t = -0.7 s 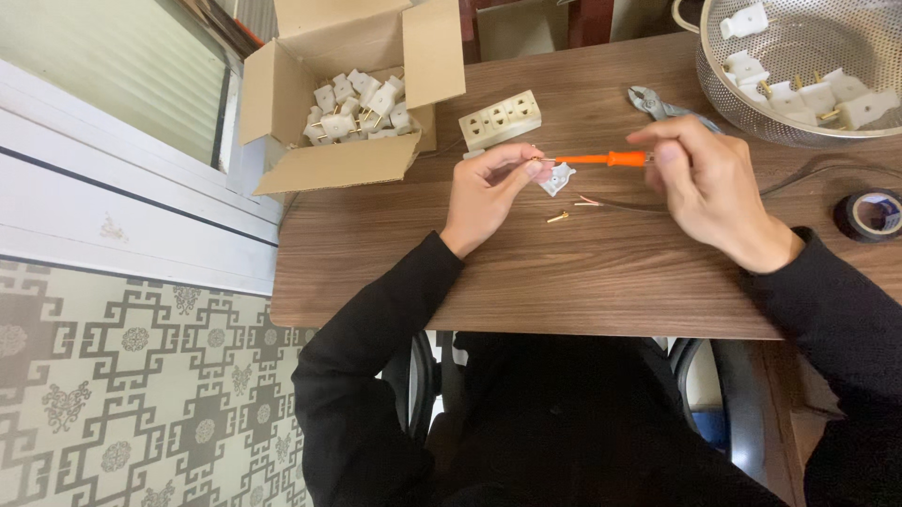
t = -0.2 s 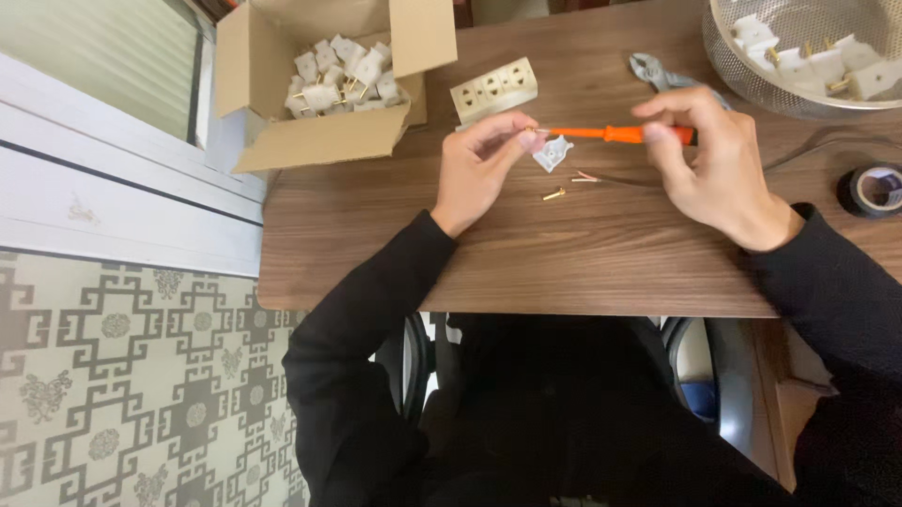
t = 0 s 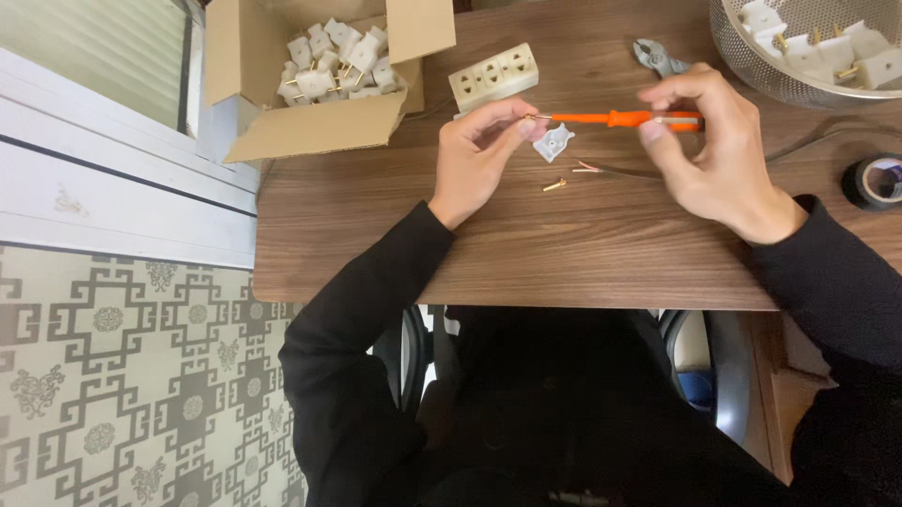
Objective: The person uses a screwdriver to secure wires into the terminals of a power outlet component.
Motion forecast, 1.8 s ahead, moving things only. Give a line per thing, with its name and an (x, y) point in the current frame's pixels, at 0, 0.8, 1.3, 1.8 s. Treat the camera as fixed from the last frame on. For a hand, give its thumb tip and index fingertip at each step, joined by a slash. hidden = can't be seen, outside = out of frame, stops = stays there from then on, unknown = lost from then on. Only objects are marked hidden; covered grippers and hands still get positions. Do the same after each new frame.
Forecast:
small brass plug pin: (533, 118) (539, 133) stops
left hand: (532, 123)/(535, 116) (533, 134)/(539, 129) stops
right hand: (652, 119)/(651, 95) (649, 116)/(663, 101) (668, 106)/(639, 106) (627, 124)/(633, 124)

